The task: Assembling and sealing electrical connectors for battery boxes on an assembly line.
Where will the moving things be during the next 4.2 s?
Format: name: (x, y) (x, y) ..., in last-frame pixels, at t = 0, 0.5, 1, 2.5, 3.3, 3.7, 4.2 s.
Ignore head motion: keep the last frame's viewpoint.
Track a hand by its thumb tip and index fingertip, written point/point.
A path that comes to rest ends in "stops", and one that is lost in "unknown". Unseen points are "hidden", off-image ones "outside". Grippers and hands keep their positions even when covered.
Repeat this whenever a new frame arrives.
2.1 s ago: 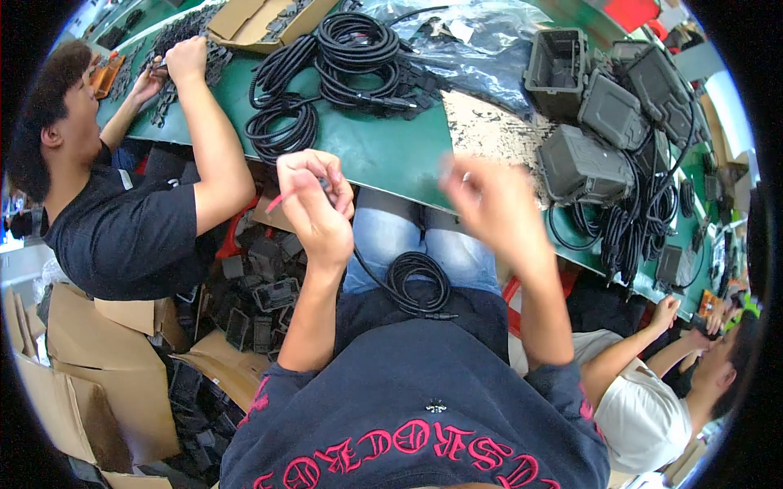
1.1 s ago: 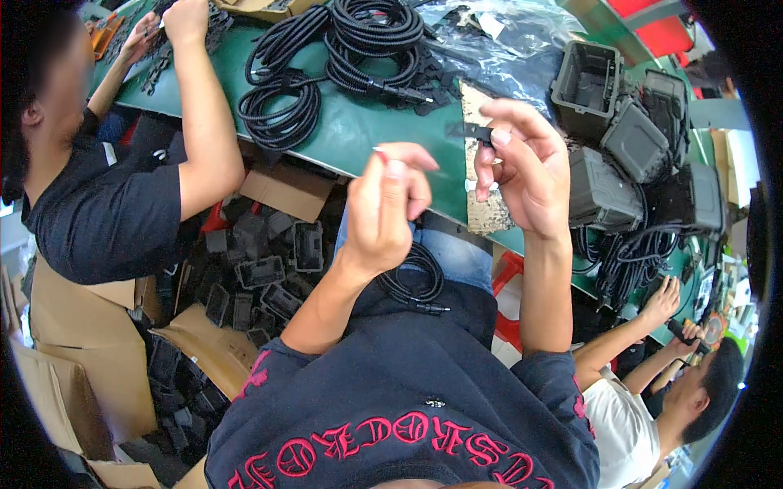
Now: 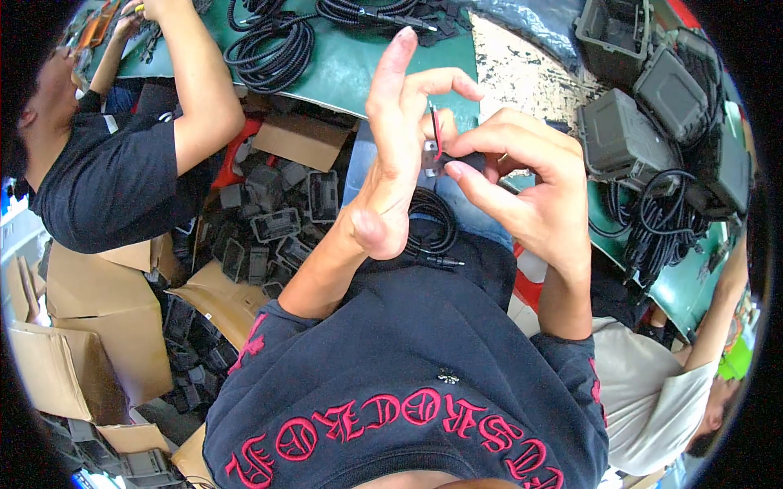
coiled black cable with red wire: (425, 226) (438, 229) (443, 237) (404, 241) (396, 250) (401, 228) (405, 236)
black rubber gasket: (455, 159) (452, 152) (476, 130) (467, 165) (421, 127) (422, 140) (426, 164)
syringe of black sealant: (520, 175) (520, 175) (520, 175) hidden (574, 130) (547, 105) (532, 132)
left hand: (312, 285)/(376, 34) (453, 170)/(450, 96) (471, 150)/(467, 109) (451, 165)/(452, 141) (412, 145)/(424, 125) (416, 156)/(428, 135) (418, 183)/(434, 160)
right hand: (458, 173)/(461, 154) (474, 166)/(474, 140) (495, 167)/(498, 130) (482, 176)/(482, 161) (557, 134)/(552, 120) (655, 87)/(599, 135) (646, 104)/(583, 161)

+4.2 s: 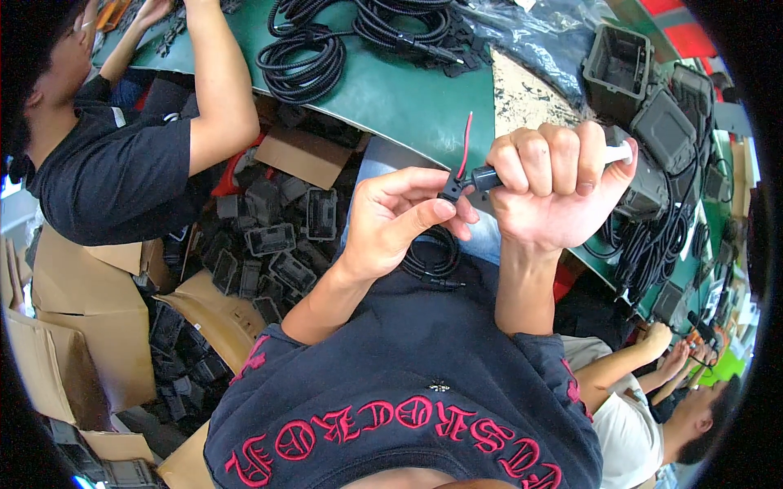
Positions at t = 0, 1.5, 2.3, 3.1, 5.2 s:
coiled black cable with red wire: (429, 254) (434, 257) (462, 263) (480, 227) (541, 262)
black rubber gasket: (453, 189) (453, 195) (473, 150) (531, 152) (555, 150)
syringe of black sealant: (548, 166) (523, 290) (546, 142) stops
gray plastic battery box: outside outside outside outside (434, 114)
left hand: (445, 206)/(460, 186) (451, 209)/(436, 193) (460, 160)/(459, 143) outside (441, 27)/(434, 36)
right hand: (645, 146)/(591, 193) (576, 387)/(493, 306) (470, 176)/(494, 154) (531, 165)/(543, 154) (559, 180)/(580, 172)

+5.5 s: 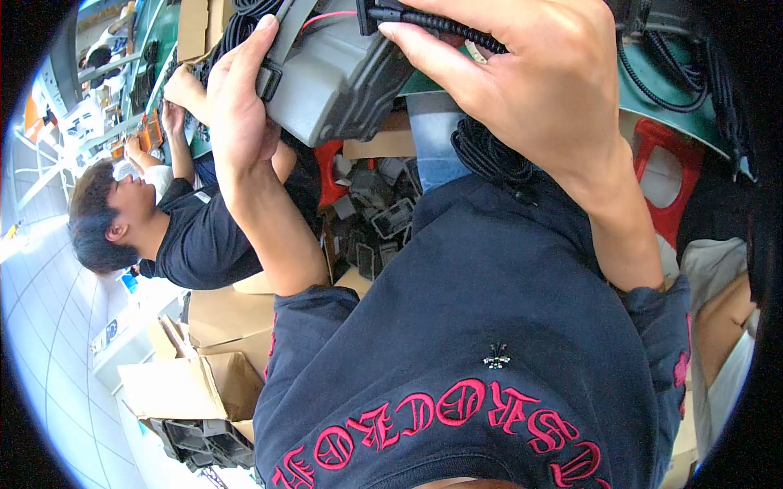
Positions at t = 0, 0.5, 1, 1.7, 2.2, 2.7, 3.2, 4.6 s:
coiled black cable with red wire: (492, 152) (484, 166) (458, 162) (421, 144) (473, 156) (674, 158) hidden hidden
black rubber gasket: (367, 15) (355, 33) (352, 39) hidden hidden hidden hidden hidden
gray plastic battery box: (333, 71) (327, 73) (375, 54) (379, 37) (354, 34) outside hidden hidden
left hand: (277, 26)/(294, 35) (287, 34)/(290, 28) (302, 43)/(347, 38) (320, 59)/(353, 73) (287, 70)/(299, 54) outside unknown
right hand: (428, 30)/outside (391, 35)/(417, 30) (370, 40)/(363, 17) (373, 48)/(361, 34) (480, 178)/(489, 161) (670, 247)/(687, 185) unknown

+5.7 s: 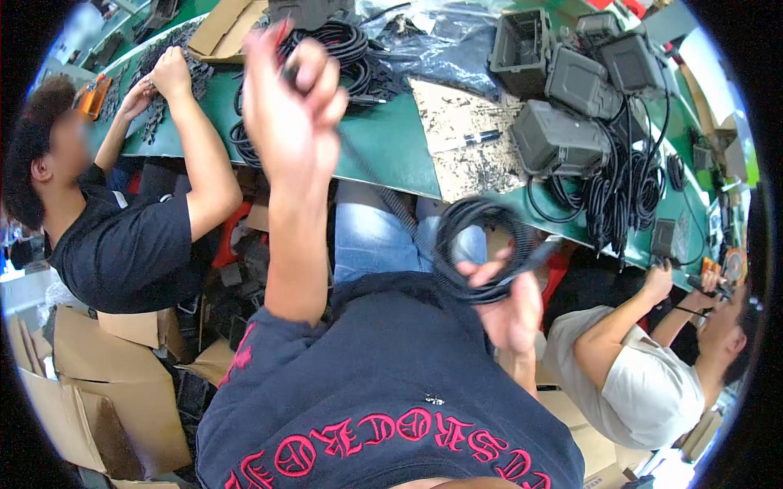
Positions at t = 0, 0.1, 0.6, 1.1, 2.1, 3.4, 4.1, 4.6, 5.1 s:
syringe of black sealant: (467, 141) (467, 141) (467, 141) (467, 141) (467, 141) (467, 141) (469, 158) (460, 148) (459, 167)
coiled black cable with red wire: (482, 249) (430, 279) (411, 265) (404, 258) (421, 256) (406, 272) (412, 271) (408, 263) (405, 270)
black rubber gasket: hidden hidden (397, 93) (398, 165) (400, 212) (398, 230) (352, 199) (391, 204) (396, 218)
left hand: (248, 39)/(299, 28) (281, 122)/(318, 133) (320, 197)/(334, 213) (366, 190)/(372, 188) (433, 272)/(371, 154) (383, 245)/(370, 215) (354, 208)/(362, 197) (389, 216)/(405, 203) (393, 232)/(414, 221)
right hand: (527, 277)/(500, 255) (467, 283)/(445, 279) (399, 93)/(401, 84) (418, 167)/(405, 154) (413, 224)/(409, 206) (418, 227)/(401, 217) (454, 171)/(453, 154) (511, 91)/(495, 148) (504, 109)/(495, 169)

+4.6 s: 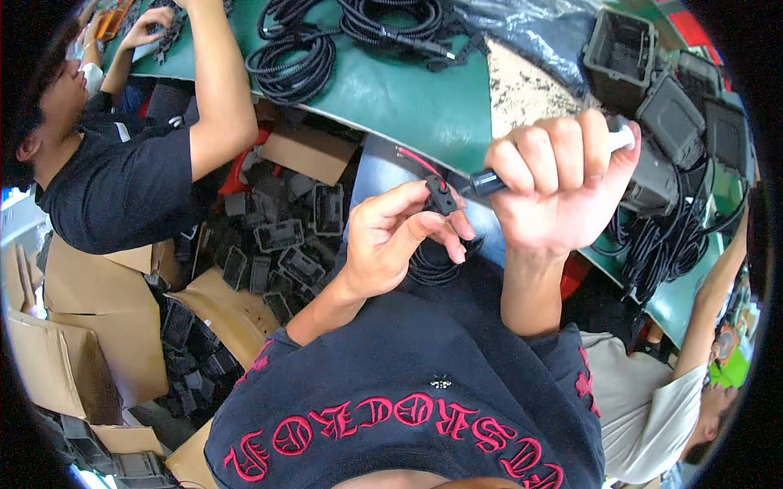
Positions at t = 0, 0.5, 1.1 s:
syringe of black sealant: (551, 161) (541, 185) (537, 181)
black rubber gasket: (440, 197) (443, 219) (444, 226)
left hand: (435, 215)/(456, 198) (437, 240)/(462, 225) (438, 244)/(461, 234)
right hand: (642, 128)/(599, 187) (629, 147)/(588, 211) (617, 138)/(585, 203)

